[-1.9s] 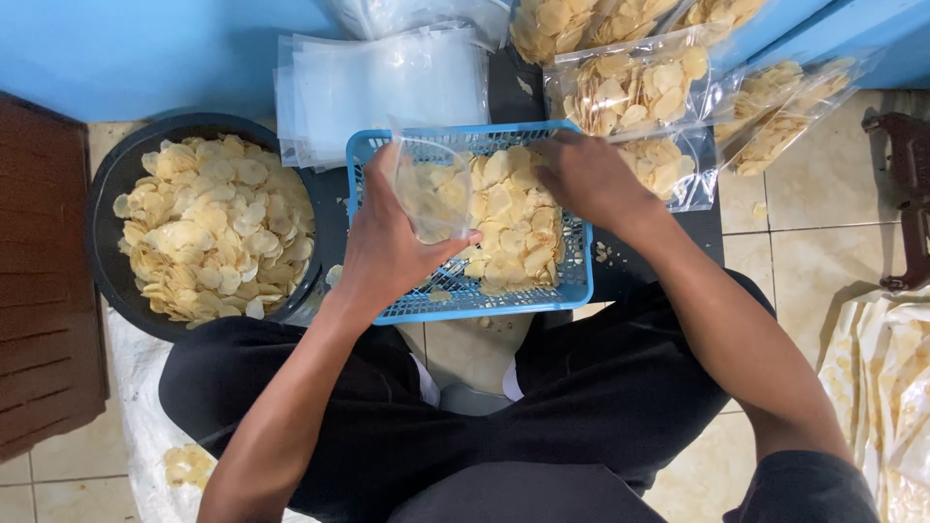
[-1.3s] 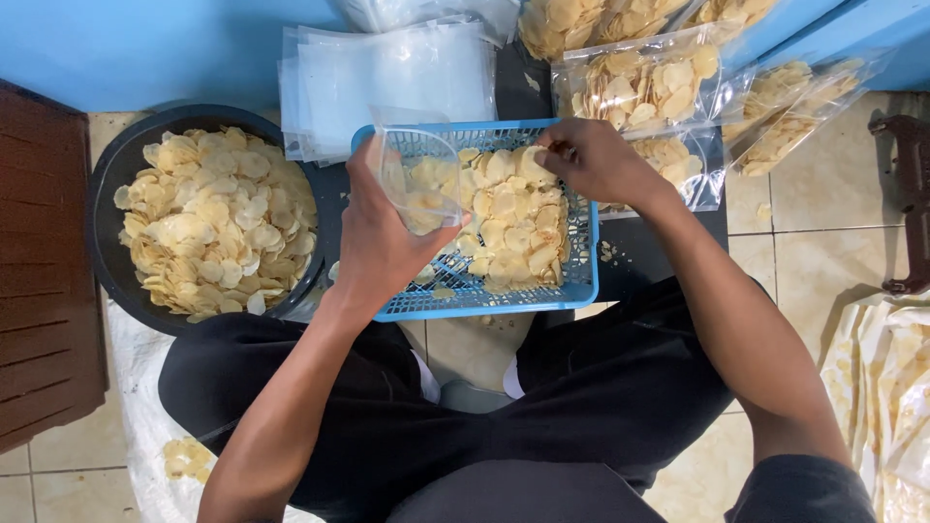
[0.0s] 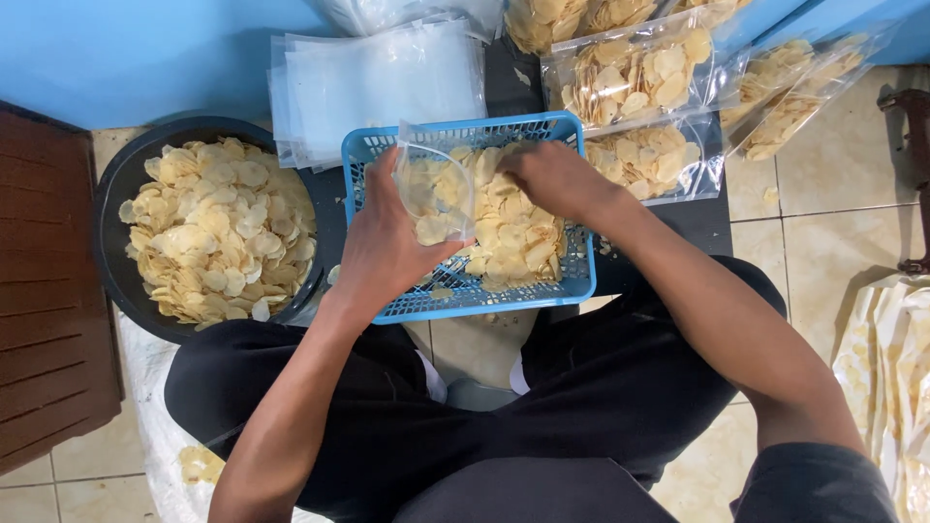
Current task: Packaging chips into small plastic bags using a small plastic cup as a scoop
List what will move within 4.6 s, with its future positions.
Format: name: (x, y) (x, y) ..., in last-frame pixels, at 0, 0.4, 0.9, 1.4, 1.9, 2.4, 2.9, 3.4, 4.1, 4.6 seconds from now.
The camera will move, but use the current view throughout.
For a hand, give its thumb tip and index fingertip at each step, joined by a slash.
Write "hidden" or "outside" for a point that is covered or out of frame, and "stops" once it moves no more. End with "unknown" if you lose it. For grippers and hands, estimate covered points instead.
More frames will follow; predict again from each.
clear plastic zip bag: (434, 189) (434, 187) (429, 187) (438, 194) (440, 193) (453, 194) (437, 186) (425, 183) stops
left hand: (465, 238)/(396, 145) (464, 230)/(394, 137) (462, 233)/(390, 138) (465, 239)/(401, 139) (463, 239)/(405, 146) (478, 243)/(417, 143) (471, 231)/(397, 136) (459, 228)/(377, 137) stops
right hand: (513, 173)/(501, 172) (487, 204)/(471, 189) (524, 171)/(520, 162) (520, 206)/(522, 205) (521, 216)/(515, 207) (489, 175)/(477, 133) (529, 266)/(484, 215) (517, 181)/(502, 173) (536, 188)/(514, 167) (536, 163)/(523, 155)

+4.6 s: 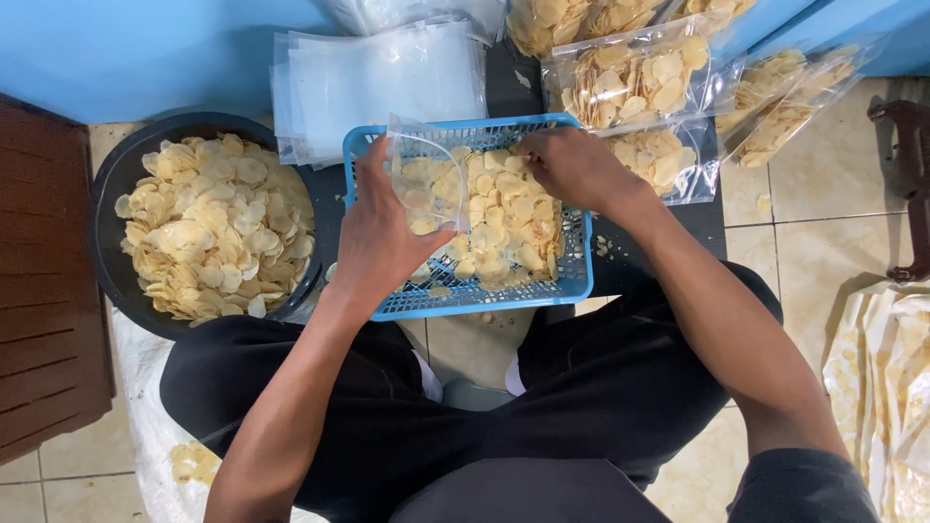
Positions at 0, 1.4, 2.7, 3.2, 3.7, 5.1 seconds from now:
right hand: (537, 163)/(524, 155) (521, 140)/(523, 147) (523, 169)/(524, 175) (522, 211)/(530, 204) (539, 126)/(516, 100) (527, 199)/(506, 184)

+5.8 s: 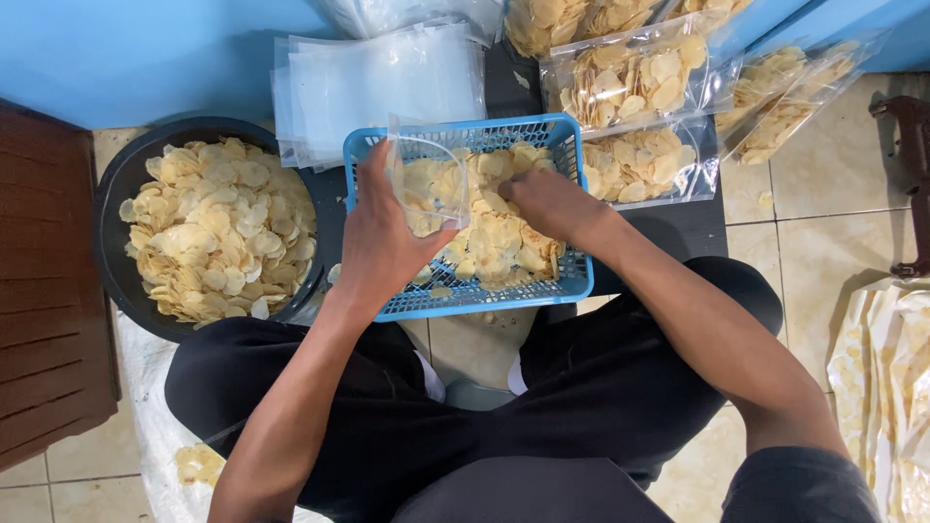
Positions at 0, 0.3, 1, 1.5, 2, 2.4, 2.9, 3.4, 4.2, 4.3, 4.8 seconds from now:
clear plastic zip bag: (429, 180) (439, 187) (455, 192) (433, 190) (436, 176) (489, 200) (487, 183) (465, 141) (405, 140) (411, 147) (437, 174)
left hand: (456, 220)/(388, 133) (467, 234)/(399, 134) (474, 230)/(420, 141) (478, 229)/(395, 134) (469, 226)/(384, 132) (519, 261)/(441, 120) (511, 263)/(460, 106) (507, 200)/(431, 101) (445, 200)/(355, 94) (448, 212)/(364, 92) (445, 231)/(408, 118)
right hand: (521, 205)/(506, 198) (511, 127)/(521, 128) (502, 169)/(478, 147) (555, 130)/(533, 114) (519, 191)/(520, 181) (494, 239)/(473, 158) (497, 206)/(476, 163) (495, 219)/(488, 97) (518, 191)/(506, 162) (531, 191)/(515, 154) (538, 200)/(506, 174)

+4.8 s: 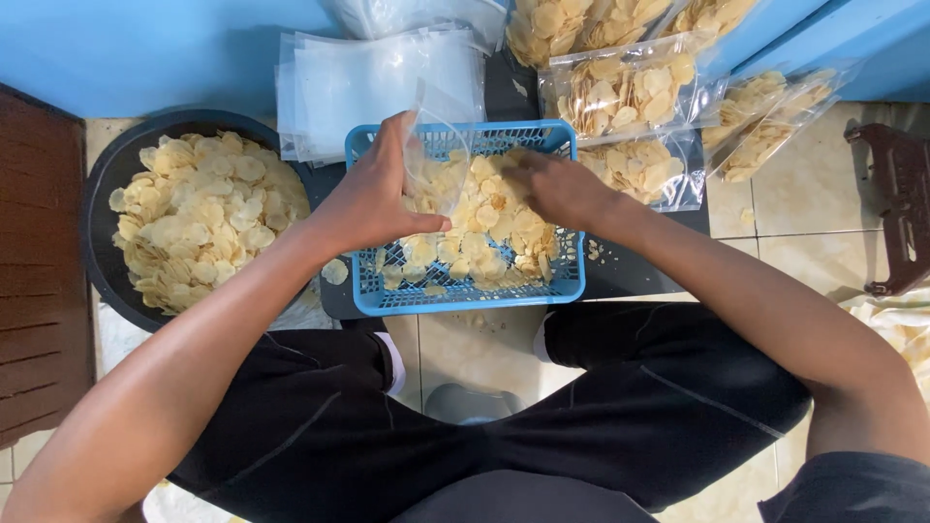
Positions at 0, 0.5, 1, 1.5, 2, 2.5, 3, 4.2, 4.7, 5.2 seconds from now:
clear plastic zip bag: (437, 163) (429, 171) (462, 181) (441, 167) (427, 137) (429, 156) (433, 157) (432, 153) (429, 161) (437, 168)
pinch of yellow chips: (523, 168) (529, 171) (505, 129) hidden hidden hidden hidden hidden hidden hidden
left hand: (443, 218)/(412, 107) (436, 231)/(409, 115) (450, 241)/(442, 120) (446, 222)/(418, 111) (431, 198)/(392, 92) (427, 212)/(394, 102) (428, 218)/(403, 109) (428, 213)/(397, 103) (427, 213)/(401, 108) (429, 229)/(408, 118)
right hand: (532, 196)/(502, 171) (529, 187)/(527, 172) (517, 138)/(524, 116) (532, 139)/(532, 133) (518, 225)/(505, 152) (549, 180)/(526, 180) (524, 200)/(517, 188) (519, 153)/(506, 147) (541, 206)/(530, 194) (528, 137)/(533, 130)

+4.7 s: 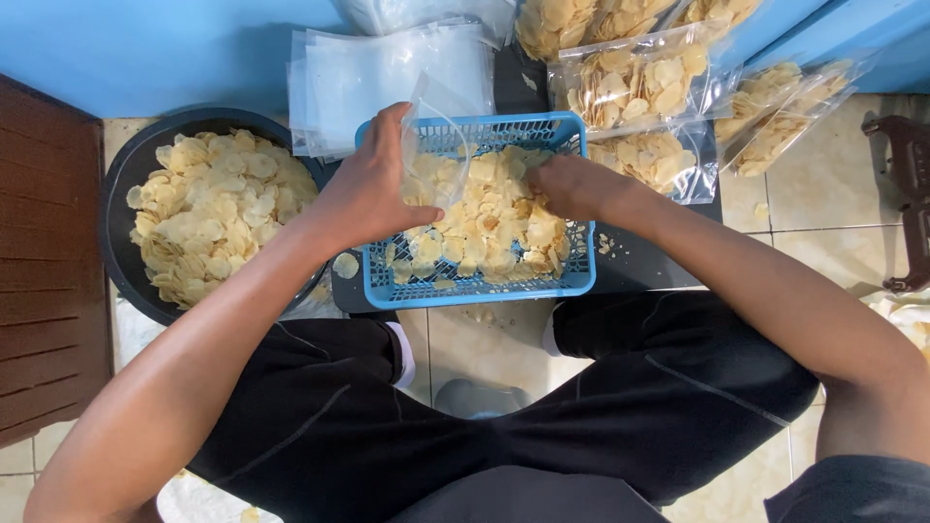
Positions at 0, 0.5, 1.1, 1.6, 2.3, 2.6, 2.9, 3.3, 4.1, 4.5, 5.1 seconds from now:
clear plastic zip bag: (436, 157) (445, 163) (461, 174) (446, 153) (445, 153) (448, 156) (450, 159) (452, 160) (461, 172) (438, 138) (437, 147)
pinch of yellow chips: hidden (530, 124) (503, 125) hidden hidden hidden hidden hidden hidden hidden hidden
left hand: (435, 209)/(409, 104) (436, 224)/(415, 114) (445, 236)/(436, 126) (451, 212)/(427, 104) (440, 209)/(419, 102) (443, 212)/(423, 109) (442, 210)/(426, 109) (444, 213)/(428, 111) (447, 232)/(441, 119) (451, 194)/(411, 92) (438, 202)/(412, 100)
right hand: (548, 202)/(538, 190) (535, 131)/(540, 124) (518, 135)/(502, 101) (545, 143)/(527, 131) (533, 174)/(541, 181) (536, 178)/(524, 177) (535, 185)/(525, 173) (523, 204)/(509, 185) (521, 119)/(510, 92) (533, 166)/(524, 163) (538, 182)/(532, 171)

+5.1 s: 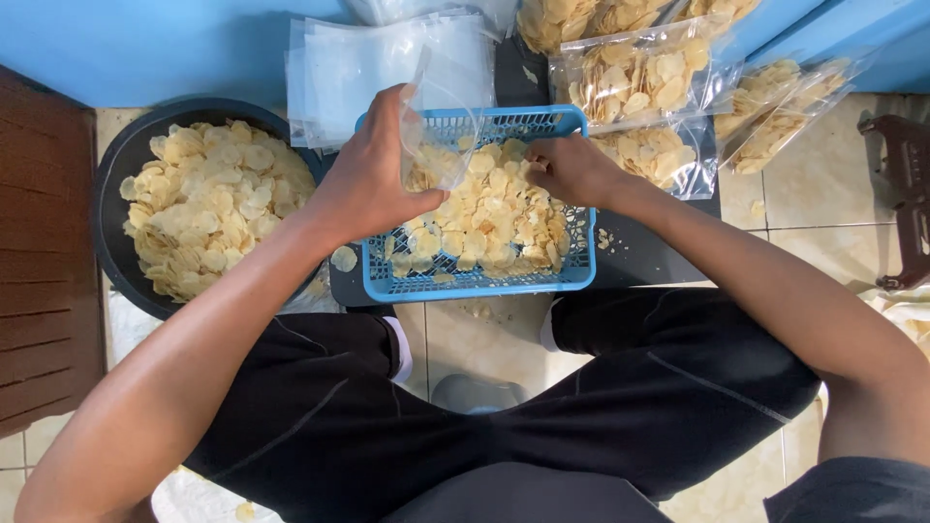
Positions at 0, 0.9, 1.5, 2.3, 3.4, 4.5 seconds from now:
clear plastic zip bag: (437, 138) (453, 152) (459, 165) (416, 121) (467, 158) (419, 119)
left hand: (437, 194)/(412, 90) (447, 208)/(431, 96) (457, 223)/(431, 110) (427, 182)/(381, 76) (452, 215)/(444, 106) (431, 183)/(393, 73)
right hand: (537, 176)/(532, 165) (522, 176)/(522, 165) (487, 129)/(485, 114) (521, 141)/(522, 142) (512, 135)/(508, 110) (569, 214)/(507, 185)

